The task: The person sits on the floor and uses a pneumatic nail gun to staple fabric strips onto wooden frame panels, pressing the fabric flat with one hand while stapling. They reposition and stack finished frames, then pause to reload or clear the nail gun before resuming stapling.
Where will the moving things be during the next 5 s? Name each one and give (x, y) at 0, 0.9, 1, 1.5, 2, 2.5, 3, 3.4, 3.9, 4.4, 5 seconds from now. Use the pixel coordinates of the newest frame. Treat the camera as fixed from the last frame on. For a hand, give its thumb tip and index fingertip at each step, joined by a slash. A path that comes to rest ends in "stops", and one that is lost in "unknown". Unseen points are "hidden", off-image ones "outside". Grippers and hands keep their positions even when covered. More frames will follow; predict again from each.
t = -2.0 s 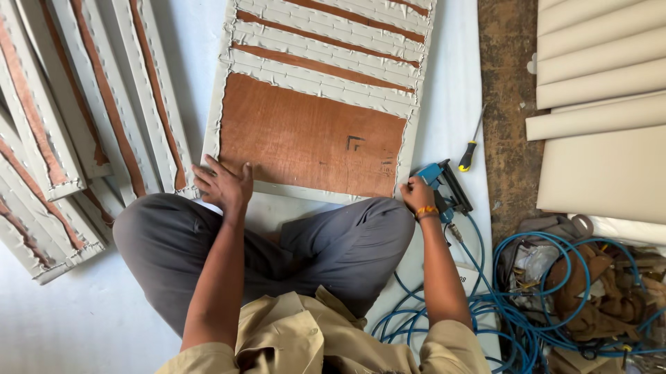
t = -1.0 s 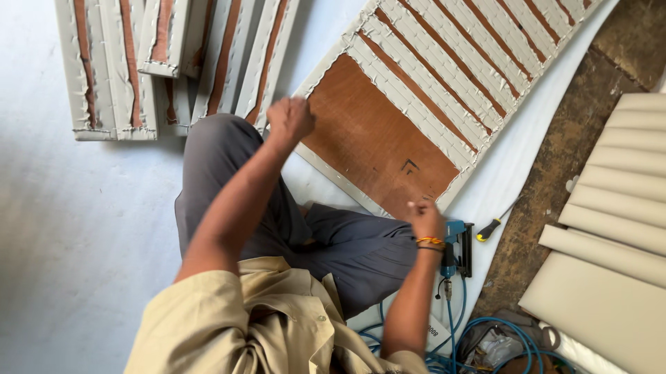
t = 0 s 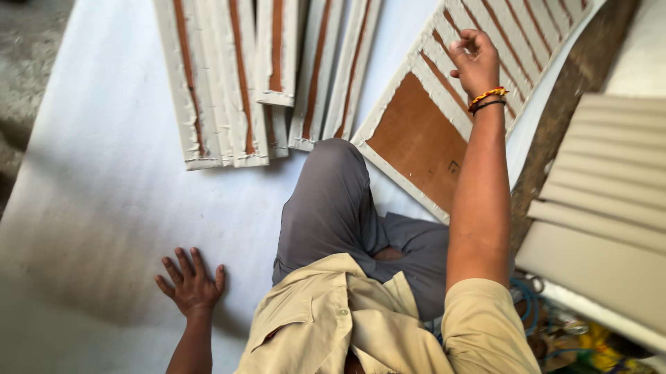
large plywood panel with beige fabric edging: (458, 104) (458, 104) (458, 104) (458, 104) (458, 104) (458, 104) (458, 104) (458, 104) (458, 104) (458, 104) (405, 150)
narrow fabric-wrapped wooden strip: hidden hidden hidden hidden (410, 52) (422, 90) (438, 212) (367, 189) (359, 188) (366, 189) (377, 197)
left hand: (219, 269)/(191, 251) (196, 252)/(165, 230) (194, 248)/(160, 226) (313, 104)/(302, 78) (377, 57)/(354, 31) (410, 143)/(401, 105) (359, 178)/(365, 159) (310, 144)/(302, 108) (298, 139)/(288, 97) (378, 232)/(405, 206) (396, 228)/(421, 217)
right hand: (452, 43)/(461, 33) (351, 216)/(354, 221) (341, 216)/(345, 224) (330, 231)/(332, 228) (398, 192)/(390, 190) (451, 172)/(442, 167) (503, 246)/(504, 248) (421, 229)/(418, 233) (409, 228)/(411, 237) (406, 234)/(427, 226) (411, 237)/(427, 225)

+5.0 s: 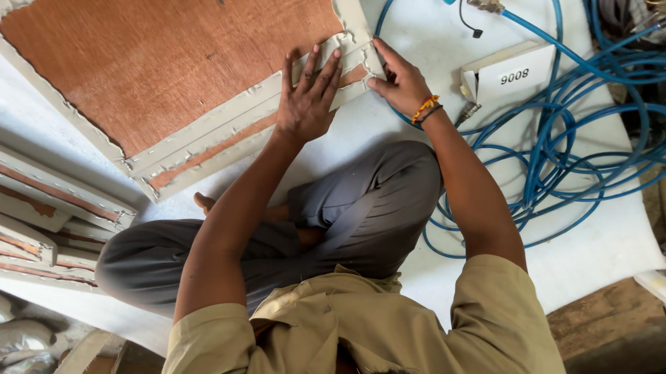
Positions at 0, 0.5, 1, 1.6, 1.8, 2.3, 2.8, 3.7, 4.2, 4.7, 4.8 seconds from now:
large plywood panel with beige fabric edging: (182, 62) (190, 67) (191, 72) (197, 79) (207, 85) (185, 73) (138, 129) (138, 129) (176, 91) (188, 86) (193, 86)
narrow fabric-wrapped wooden strip: (260, 125) (263, 126) (262, 128) (260, 133) (259, 134) (277, 111) (278, 110) (253, 116) (255, 127) (257, 133) (257, 132)
left hand: (334, 107)/(337, 62) (328, 105)/(340, 61) (326, 110)/(340, 62) (329, 123)/(342, 62) (328, 125)/(348, 60) (340, 102)/(358, 44) (354, 94)/(367, 40) (320, 117)/(293, 67) (336, 112)/(347, 53) (336, 121)/(349, 59) (336, 121)/(349, 59)
right hand: (370, 85)/(377, 38) (372, 89)/(378, 38) (371, 89)/(377, 41) (373, 92)/(379, 44) (382, 89)/(385, 43) (396, 66)/(403, 18) (404, 58)/(403, 48) (401, 43)/(400, 36) (382, 68)/(384, 42) (389, 78)/(390, 42) (388, 78)/(390, 42)

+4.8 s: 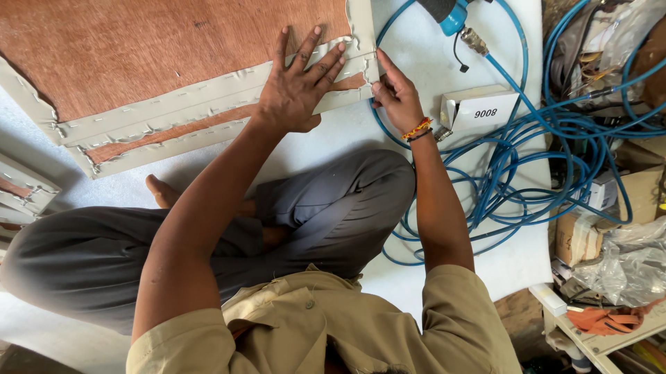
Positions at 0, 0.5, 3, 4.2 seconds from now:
large plywood panel with beige fabric edging: (182, 52) (191, 57) (189, 76) (222, 89)
blue pneumatic staple gun: (447, 12) (447, 12) hidden (414, 62)

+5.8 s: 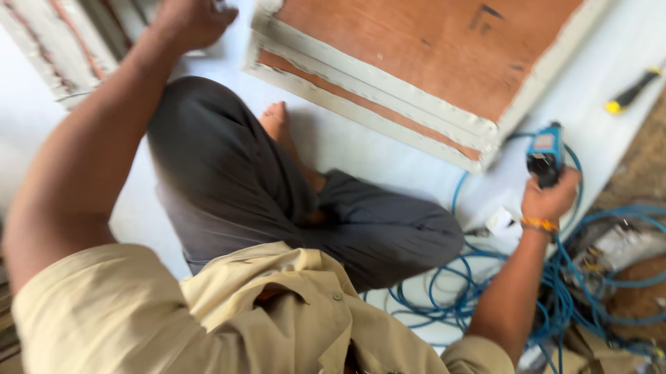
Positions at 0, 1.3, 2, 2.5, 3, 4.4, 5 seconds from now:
large plywood panel with beige fabric edging: (432, 47) (434, 34) outside outside outside (418, 6) (408, 20)
narrow fabric-wrapped wooden strip: (366, 104) (361, 112) (335, 116) (339, 106) (334, 103) (328, 87) (324, 86)
blue pneumatic staple gun: (545, 154) (452, 43) (299, 70) (317, 68) (311, 66) (369, 102) (362, 101)
left hand: (235, 16)/(219, 12) (264, 31)/(260, 54) (266, 27)/(267, 49) (266, 21)/(271, 46) (267, 20)/(273, 46) (266, 26)/(263, 48) (265, 31)/(261, 53)
right hand: (534, 177)/(556, 170) (441, 77)/(456, 64) (307, 87)/(306, 50) (317, 90)/(320, 57) (311, 87)/(314, 52) (370, 120)/(376, 85) (368, 114)/(372, 85)

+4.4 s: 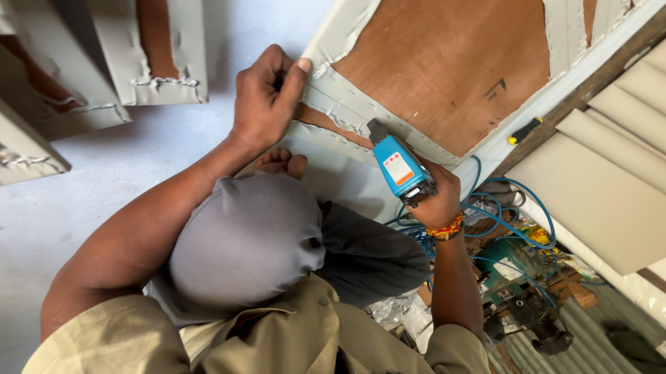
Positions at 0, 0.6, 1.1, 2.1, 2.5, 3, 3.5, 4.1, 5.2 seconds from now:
large plywood panel with beige fabric edging: (458, 68) (446, 80) (453, 154) stops
narrow fabric-wrapped wooden strip: (359, 140) (358, 141) (413, 193) (356, 139) (352, 137) (352, 138) (353, 139) (342, 140) (337, 137)
blue pneumatic staple gun: (402, 166) (393, 162) (428, 203) (422, 171) (422, 175) (422, 177) (436, 185) (432, 188) (442, 191)
left hand: (305, 65)/(288, 86) (295, 64)/(279, 85) (347, 177)/(338, 155) (375, 158)/(373, 137) (370, 158)/(372, 146) (370, 159)/(373, 147) (379, 163)/(375, 140) (381, 172)/(383, 156) (390, 176)/(389, 159)
right hand: (401, 185)/(413, 152) (398, 177)/(408, 150) (427, 219)/(441, 202) (424, 185)/(433, 167) (426, 189)/(436, 168) (424, 192)/(434, 170) (436, 198)/(447, 182) (436, 202)/(446, 182) (442, 204)/(453, 188)

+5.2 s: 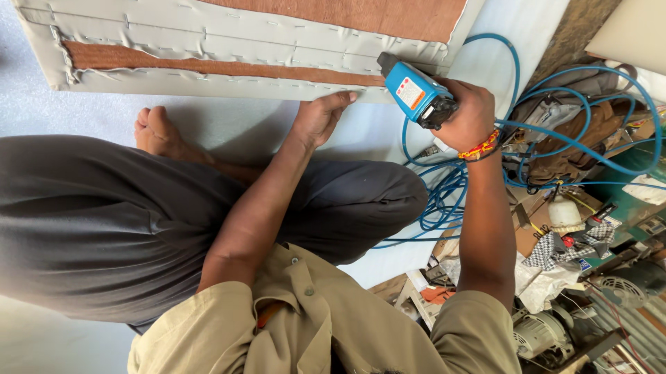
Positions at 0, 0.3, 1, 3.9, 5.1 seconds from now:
narrow fabric-wrapped wooden strip: (250, 70) (245, 71) (244, 65) outside outside
blue pneumatic staple gun: (416, 91) (415, 91) (463, 84) outside (481, 67)
left hand: (349, 98)/(346, 77) (348, 99)/(347, 83) (345, 96)/(343, 76) outside outside
right hand: (422, 109)/(431, 80) (425, 106)/(431, 75) (458, 101)/(479, 75) outside outside

